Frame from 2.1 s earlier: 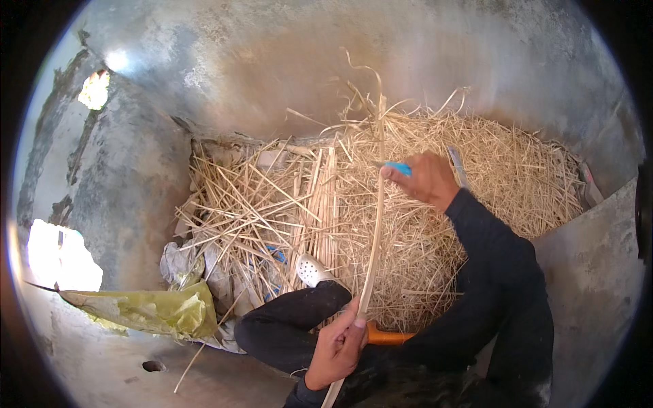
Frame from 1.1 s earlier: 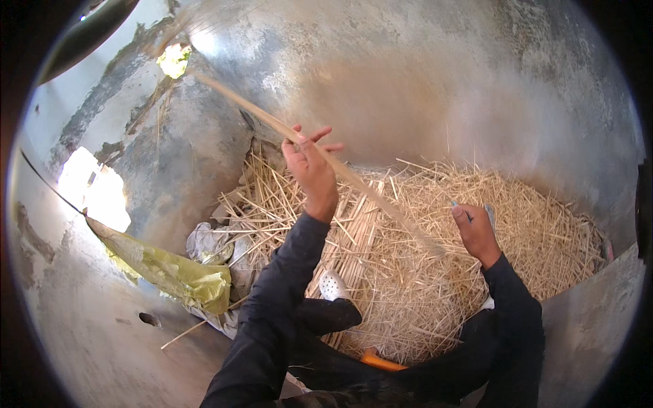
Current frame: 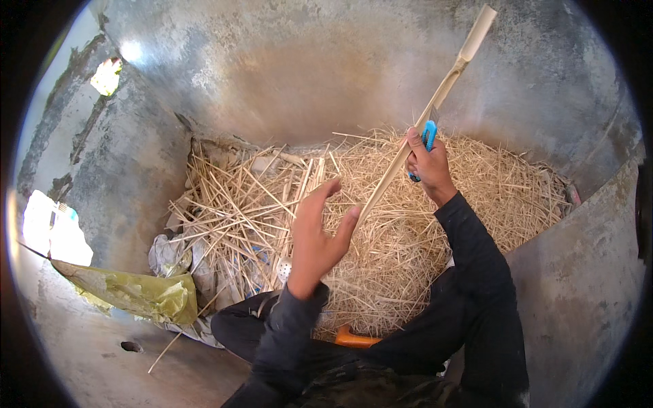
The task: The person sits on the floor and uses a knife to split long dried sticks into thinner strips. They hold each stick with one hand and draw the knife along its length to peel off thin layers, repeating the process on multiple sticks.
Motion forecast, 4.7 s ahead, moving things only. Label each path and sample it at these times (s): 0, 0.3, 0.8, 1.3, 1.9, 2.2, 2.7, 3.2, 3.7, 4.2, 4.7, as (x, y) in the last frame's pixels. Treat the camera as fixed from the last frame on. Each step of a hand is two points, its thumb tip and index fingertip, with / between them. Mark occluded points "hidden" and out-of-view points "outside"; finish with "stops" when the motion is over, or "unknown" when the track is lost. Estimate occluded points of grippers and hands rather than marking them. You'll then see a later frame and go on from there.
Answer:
long flat dried stick: (388, 178) (391, 192) (350, 196) (343, 219) (362, 258) (352, 252) (372, 205) (389, 211) (363, 216) (341, 227) (342, 228)
blue utility knife: (425, 143) (432, 134) (377, 214) (374, 208) (425, 160) (492, 162) (414, 157) (422, 140) (408, 157) (367, 218) (369, 205)
left hand: (355, 210)/(339, 184) (367, 242)/(382, 239) (342, 234)/(344, 226) (336, 244)/(335, 231) (345, 304)/(347, 288) (329, 301)/(334, 293) (363, 249)/(371, 241) (350, 293)/(369, 303) (352, 266)/(365, 273) (333, 262)/(330, 257) (333, 263)/(334, 266)
right hand: (412, 129)/(406, 148) (421, 123)/(411, 142) (358, 224)/(388, 217) (357, 219)/(390, 206) (416, 157)/(438, 163) (484, 152)/(494, 171) (394, 149)/(396, 168) (413, 128)/(404, 148) (388, 159)/(398, 152) (350, 232)/(381, 219) (356, 220)/(386, 202)

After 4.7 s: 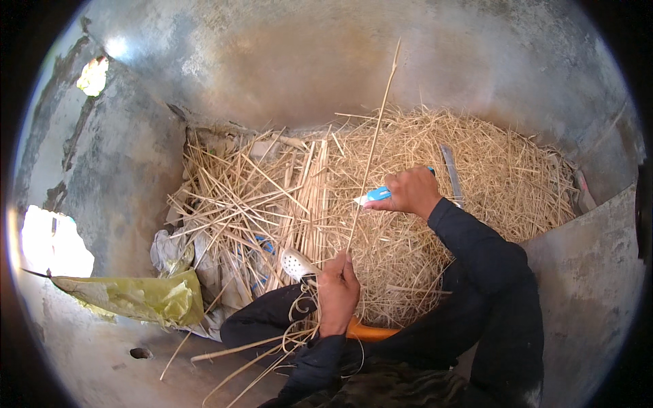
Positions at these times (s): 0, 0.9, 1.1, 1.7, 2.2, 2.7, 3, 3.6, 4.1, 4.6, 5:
long flat dried stick: (356, 219) (355, 229) (359, 238) (352, 233) (354, 240) (363, 237) (363, 248) (370, 244) (361, 243) (357, 230) (364, 232)
blue utility knife: (385, 193) (396, 183) (405, 160) (399, 167) (395, 163) (409, 150) (421, 132) (430, 129) (426, 149) (426, 160) (400, 161)
left hand: (348, 258)/(348, 260) (345, 271)/(346, 266) (344, 277)/(345, 272) (332, 285)/(333, 272) (342, 297)/(341, 289) (333, 308)/(334, 297) (329, 318)/(331, 311) (325, 327)/(327, 316) (319, 324)/(322, 313) (316, 303)/(317, 297) (331, 302)/(337, 300)
right hand: (371, 209)/(402, 189) (377, 176)/(409, 192) (389, 173)/(416, 164) (389, 167)/(410, 174) (396, 151)/(409, 176) (406, 145)/(417, 162) (413, 138)/(431, 138) (422, 135)/(439, 135) (422, 128)/(433, 156) (413, 169)/(435, 172) (396, 166)/(400, 148)

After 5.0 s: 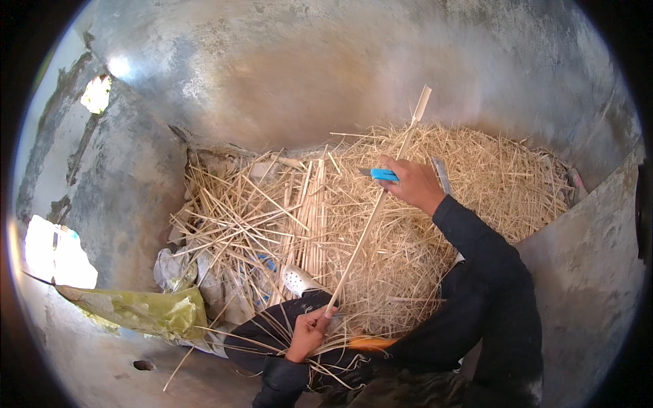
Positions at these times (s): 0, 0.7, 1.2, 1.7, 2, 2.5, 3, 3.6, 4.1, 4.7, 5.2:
long flat dried stick: (359, 245) (381, 262) (390, 263) (368, 254) (350, 228) (356, 226) (385, 255) (355, 234) (350, 226) (348, 239) (343, 227)
blue utility knife: (390, 175) (404, 188) (417, 136) (453, 121) (374, 232) (380, 206) (439, 149) (401, 182) (366, 235) (390, 194) (369, 205)
left hand: (330, 313)/(336, 311) (342, 329)/(349, 331) (343, 333)/(348, 332) (343, 317)/(351, 316) (340, 278)/(344, 273) (345, 279)/(346, 272) (344, 334)/(347, 328) (342, 293)/(348, 293) (336, 281)/(335, 274) (333, 291)/(331, 284) (332, 282)/(329, 275)
right hand: (386, 180)/(389, 163) (406, 199)/(413, 189) (405, 144)/(416, 151) (436, 117)/(445, 124) (362, 241)/(392, 232) (365, 222)/(395, 206) (421, 153)/(444, 156) (389, 192)/(418, 195) (354, 248)/(389, 237) (367, 214)/(400, 216) (350, 223)/(385, 217)

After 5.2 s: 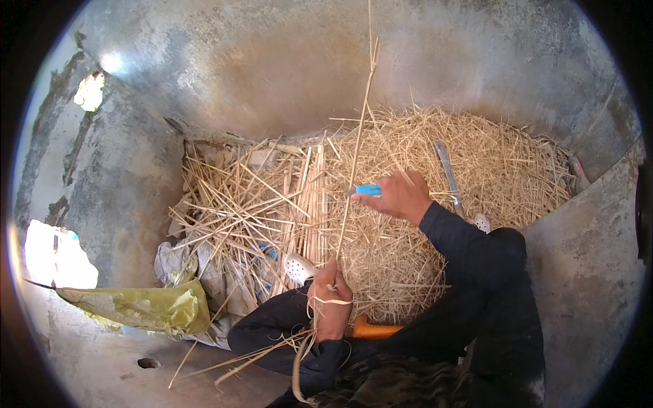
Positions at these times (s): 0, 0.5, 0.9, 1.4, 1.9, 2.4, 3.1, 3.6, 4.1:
long flat dried stick: (347, 212) (345, 225) (358, 232) (387, 239) (375, 223) (359, 217) (375, 234) (352, 222) (355, 221)
blue utility knife: (373, 190) (370, 206) (399, 152) (439, 124) (425, 145) (383, 199) (409, 151) (413, 167) (377, 217)
left hand: (336, 269)/(333, 262) (333, 280)/(330, 272) (338, 294)/(338, 286) (351, 311)/(352, 303) (352, 292)/(357, 289) (353, 271)/(355, 263) (358, 299)/(358, 291) (344, 297)/(355, 296) (341, 280)/(361, 278)
right hand: (355, 208)/(390, 201) (356, 213)/(392, 205) (382, 163)/(414, 165) (430, 120)/(449, 140) (410, 140)/(433, 164) (365, 223)/(398, 211) (397, 152)/(426, 160) (396, 162)/(425, 181) (361, 242)/(390, 226)

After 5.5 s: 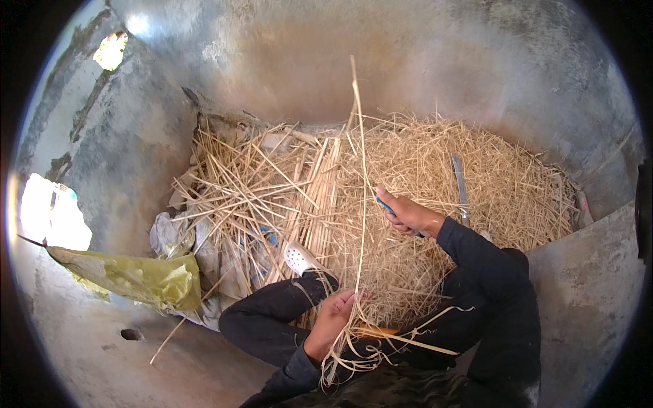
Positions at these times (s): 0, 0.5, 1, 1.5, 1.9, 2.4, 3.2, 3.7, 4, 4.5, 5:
long flat dried stick: (364, 219) (376, 209) (377, 209) (371, 207) (379, 210) (378, 210) (382, 207) (379, 202) (389, 203) (387, 213) (394, 199)
blue utility knife: (391, 211) (401, 193) (399, 192) (385, 200) (402, 181) (406, 181) (412, 164) (410, 169) (416, 163) (408, 185) (420, 195)
left hand: (357, 295)/(370, 295) (363, 303)/(372, 301) (366, 312)/(372, 312) (363, 313)/(371, 311) (359, 314)/(360, 320) (353, 321)/(356, 324) (356, 324)/(358, 325) (354, 328)/(355, 326) (360, 332)/(361, 330) (360, 316)/(375, 316) (375, 260)/(376, 275)
right hand: (381, 194)/(406, 220) (390, 201)/(408, 195) (385, 204)/(407, 191) (389, 195)/(399, 216) (388, 192)/(410, 180) (391, 191)/(416, 175) (395, 175)/(419, 163) (397, 176)/(414, 171) (403, 167)/(419, 168) (415, 156)/(408, 201) (428, 162)/(421, 210)

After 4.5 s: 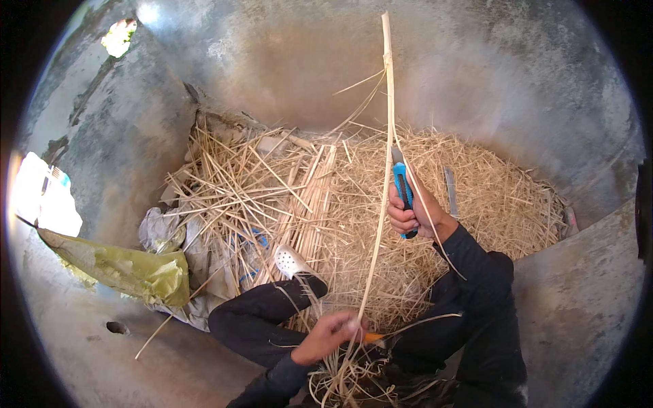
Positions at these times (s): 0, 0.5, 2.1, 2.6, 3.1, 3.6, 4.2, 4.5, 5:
long flat dried stick: (383, 216) (390, 204) (356, 233) (316, 213) (390, 208) (401, 218) (390, 247) (389, 259) (390, 262)
blue utility knife: (404, 191) (415, 201) (483, 165) (486, 167) (409, 183) (439, 157) (424, 187) stops
left hand: (353, 315)/(367, 316) (369, 261)/(370, 277) (308, 289)/(308, 306) (311, 260)/(315, 270) (374, 252)/(379, 263) (368, 297)/(366, 313) (370, 309)/(369, 323) (371, 310)/(372, 325) (374, 306)/(376, 320)
right hand: (412, 164)/(404, 206) (424, 170)/(416, 215) (472, 161)/(475, 170) (478, 152)/(470, 162) (396, 178)/(392, 189) (423, 160)/(446, 161) (408, 182)/(430, 200) (407, 191)/(430, 187) (411, 198)/(431, 190)

